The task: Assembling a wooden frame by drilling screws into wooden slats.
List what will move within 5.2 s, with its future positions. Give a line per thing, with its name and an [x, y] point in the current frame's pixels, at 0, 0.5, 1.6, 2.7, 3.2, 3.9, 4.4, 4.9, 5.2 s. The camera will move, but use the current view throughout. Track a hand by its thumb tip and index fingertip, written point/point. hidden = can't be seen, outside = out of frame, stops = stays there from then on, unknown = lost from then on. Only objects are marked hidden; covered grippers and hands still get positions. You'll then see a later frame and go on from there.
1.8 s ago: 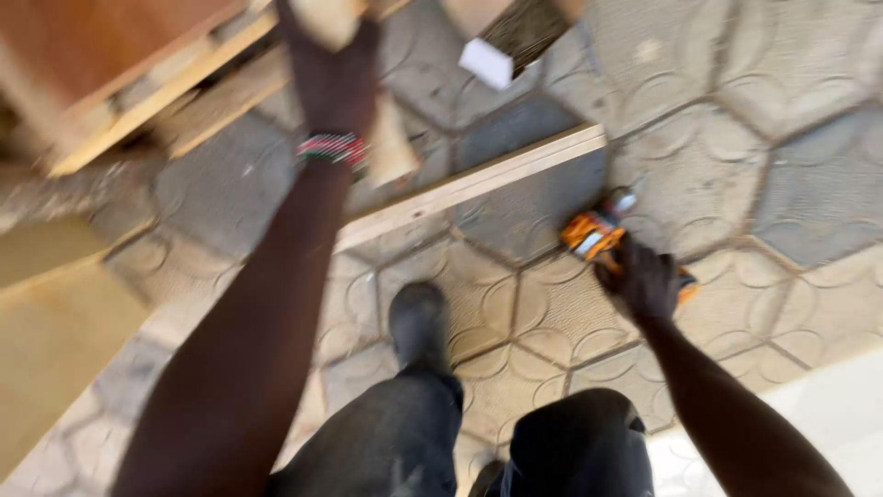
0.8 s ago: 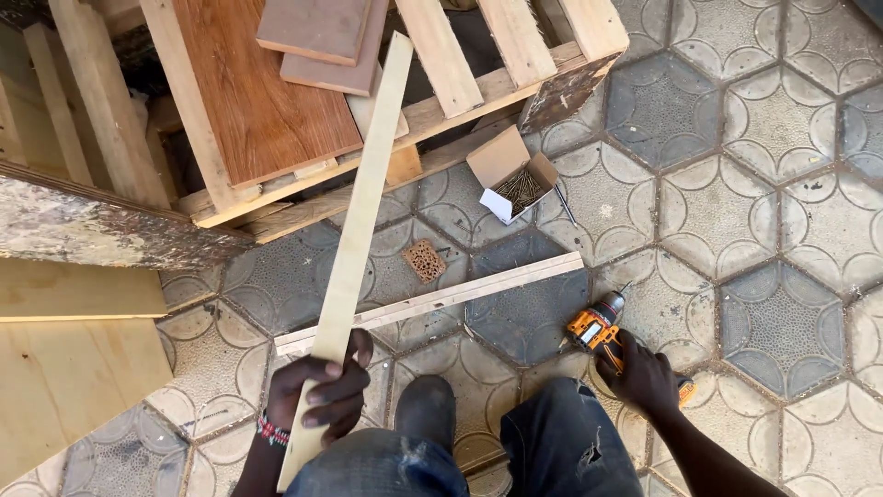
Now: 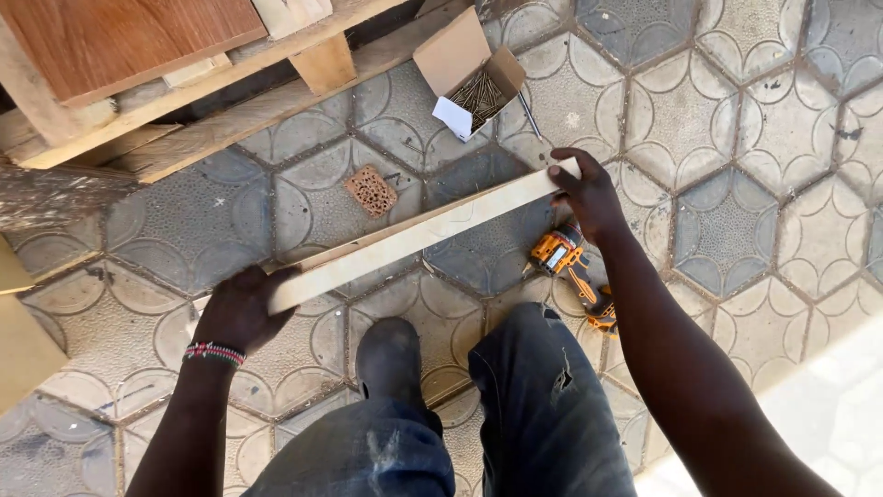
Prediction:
pale plywood slat: [425, 235] [395, 243] [382, 256] [380, 265] [384, 265] [403, 261] [383, 267] [373, 272] [375, 271]
left hand: [291, 307]/[294, 273] [294, 300]/[286, 267] [279, 314]/[275, 280] [286, 319]/[277, 293] [284, 319]/[278, 294] [282, 313]/[281, 289] [292, 319]/[282, 291] [284, 328]/[276, 300] [287, 331]/[279, 303]
right hand: [551, 171]/[556, 152] [549, 203]/[545, 165] [541, 216]/[526, 189] [536, 218]/[518, 192] [534, 217]/[526, 195] [550, 207]/[544, 187] [530, 214]/[533, 184] [539, 216]/[523, 188] [540, 213]/[525, 187]

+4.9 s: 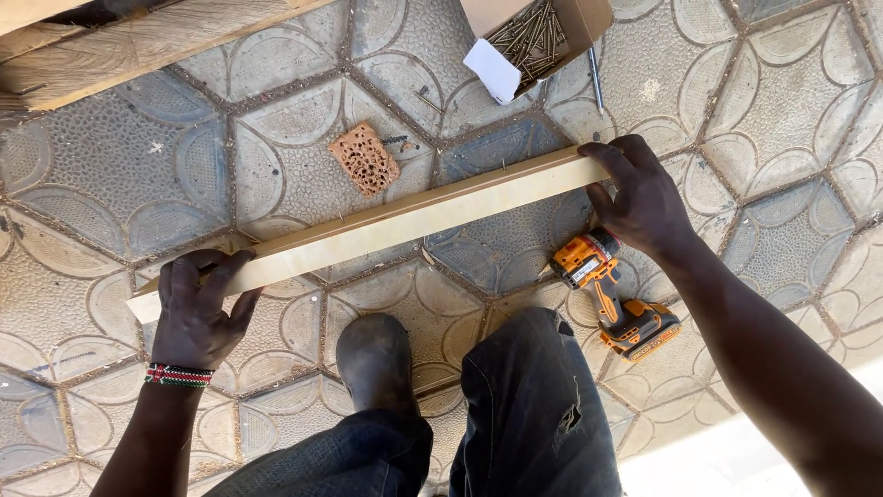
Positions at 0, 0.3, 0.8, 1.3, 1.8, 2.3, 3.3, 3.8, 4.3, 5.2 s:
pale plywood slat: [375, 236] [377, 234] [381, 237] [393, 217] [398, 223] [386, 215] [382, 220] [372, 213] [362, 223] [387, 210]
left hand: [254, 285]/[243, 253] [259, 286]/[248, 255] [267, 287]/[251, 254] [275, 277]/[265, 238] [259, 280]/[256, 236] [248, 269]/[258, 220] [156, 245]/[111, 281] [136, 247]/[124, 254] [123, 244]/[108, 252] [115, 255]/[93, 269]
right hand: [597, 190]/[587, 149] [599, 186]/[590, 148] [591, 177]/[585, 147] [594, 162]/[585, 130] [605, 191]/[596, 152] [592, 202]/[595, 136] [588, 149]/[614, 152] [568, 157]/[583, 159] [570, 163]/[583, 162] [596, 159]/[609, 143]

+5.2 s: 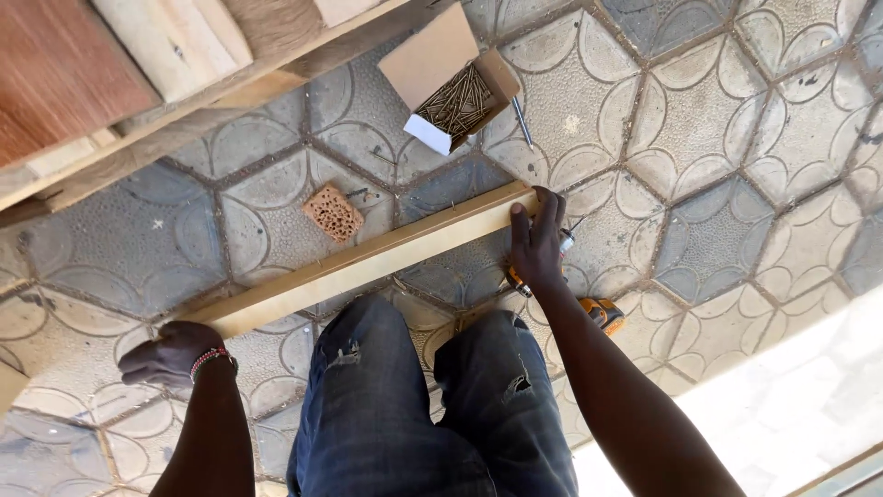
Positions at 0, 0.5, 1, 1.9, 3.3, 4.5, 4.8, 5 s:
pale plywood slat: [359, 271] [413, 271] [420, 286] [414, 277] [388, 279] [363, 295] stops
left hand: [156, 336]/[141, 350] [392, 293]/[367, 255] [467, 256]/[461, 224] [457, 256]/[456, 224] [460, 255]/[461, 222] [466, 255]/[473, 225] stops
right hand: [519, 207]/[531, 189] [517, 218]/[536, 200] [518, 217]/[538, 201] [520, 216]/[535, 196] [516, 207]/[532, 185] [540, 227]/[532, 201] [539, 226]/[529, 201] [504, 245]/[521, 203]

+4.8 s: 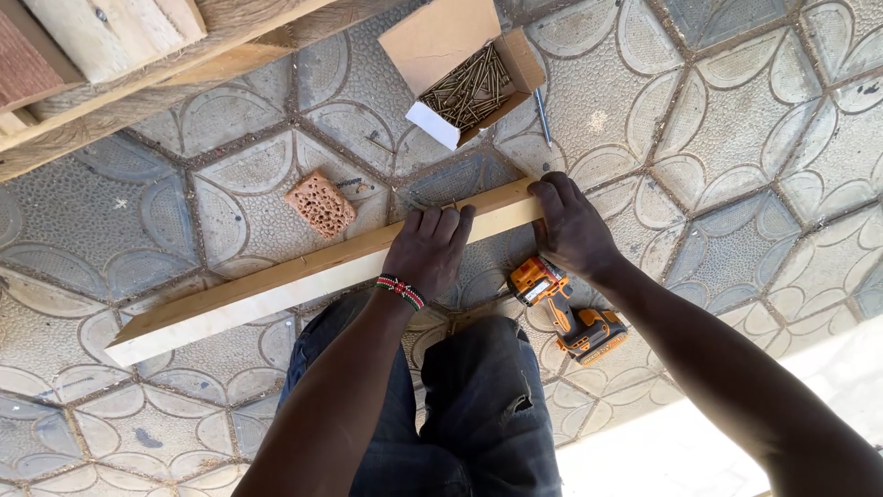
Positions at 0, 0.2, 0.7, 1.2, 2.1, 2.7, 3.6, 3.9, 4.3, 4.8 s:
pale plywood slat: [331, 279] [331, 279] [345, 276] [337, 279] [349, 277] [349, 272] [364, 268] [363, 276] [342, 265] [345, 275]
orange cordless drill: [559, 305] [559, 305] [559, 305] [559, 305] [559, 305] [559, 305] [559, 305] [559, 305] [559, 305] [563, 285]
left hand: [455, 241]/[466, 209] [458, 238]/[468, 208] [459, 238]/[464, 214] [453, 243]/[458, 214] [282, 318]/[248, 292] [275, 318]/[247, 290] [245, 298]/[261, 277] [266, 337]/[274, 290] [240, 259]/[242, 243] [385, 146]/[386, 132]
right hand: [540, 218]/[533, 190] [499, 236]/[524, 190] [476, 202]/[520, 183] [476, 203]/[516, 182] [478, 205]/[516, 181] [478, 209]/[515, 185] [473, 207]/[513, 182] [474, 208]/[514, 178] [468, 198]/[511, 170] [556, 281]/[592, 238]

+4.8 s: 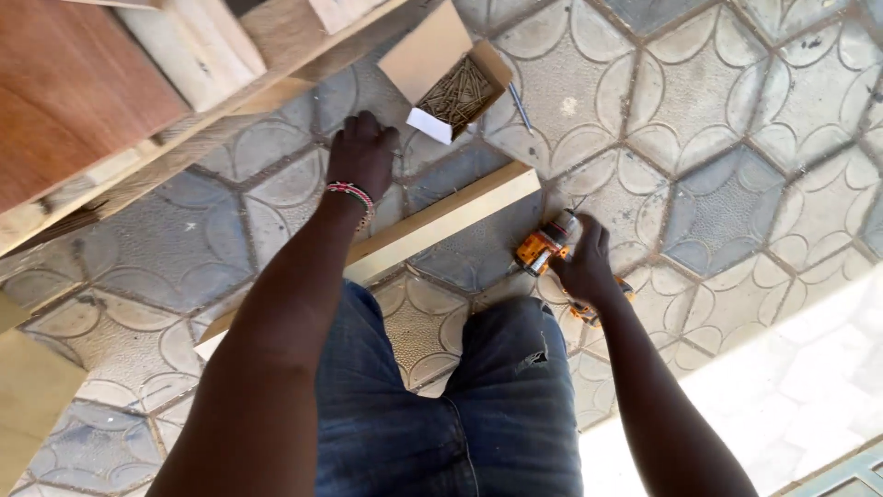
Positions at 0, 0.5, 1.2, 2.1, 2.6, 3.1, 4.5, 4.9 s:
orange cordless drill: [559, 260] [563, 260] [592, 291] [582, 281] [586, 274] [595, 269] [614, 268] [615, 269]
brass screw: hidden [451, 182] [529, 208] [534, 210] [538, 209] hidden hidden hidden
left hand: [388, 153]/[388, 140] [448, 187]/[442, 178] [509, 193]/[522, 191] [525, 196]/[533, 190] stops
right hand: [550, 251]/[577, 211] [548, 271]/[564, 239] [559, 295]/[565, 303] [555, 286]/[556, 282] [549, 277]/[558, 292] [555, 267]/[564, 283] [620, 275]/[629, 292] [616, 276]/[626, 293]

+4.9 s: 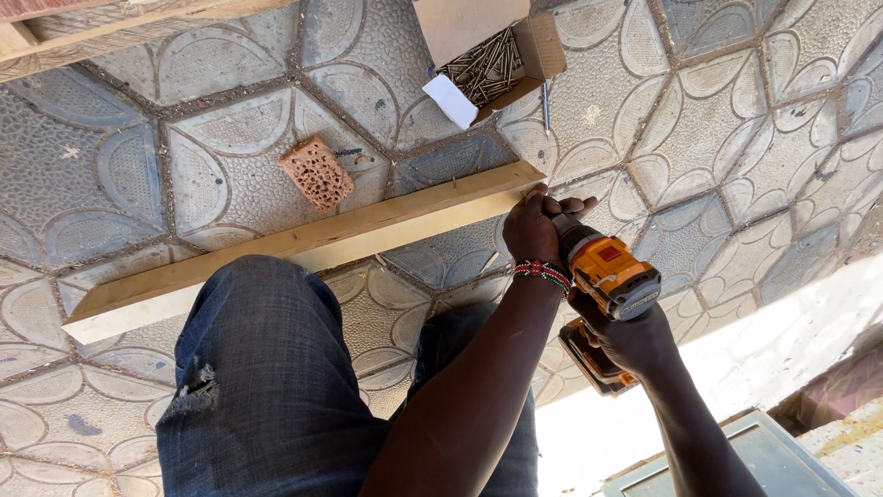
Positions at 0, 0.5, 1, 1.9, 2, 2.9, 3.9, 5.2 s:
pale plywood slat: [315, 255] [340, 244] [332, 242] [337, 247] [339, 250] [344, 248] [348, 249] [345, 237]
orange cordless drill: [607, 286] [598, 280] [583, 275] [571, 276] stops
brass screw: hidden [531, 195] [521, 191] [512, 194] [515, 198] [520, 197] [522, 195] [516, 186]
left hand: [536, 193]/[543, 185] [523, 198]/[522, 185] [494, 186]/[506, 154] [491, 183]/[506, 164] [493, 186]/[509, 166] [498, 187]/[514, 165] [503, 185]/[514, 161] [496, 188]/[519, 149]
right hand: [601, 290]/[606, 307] [575, 279]/[581, 297] [575, 275]/[579, 294] [567, 271]/[572, 292] [566, 269]/[571, 290] [563, 263]/[569, 285] [555, 254]/[561, 278] [548, 265]/[554, 291]

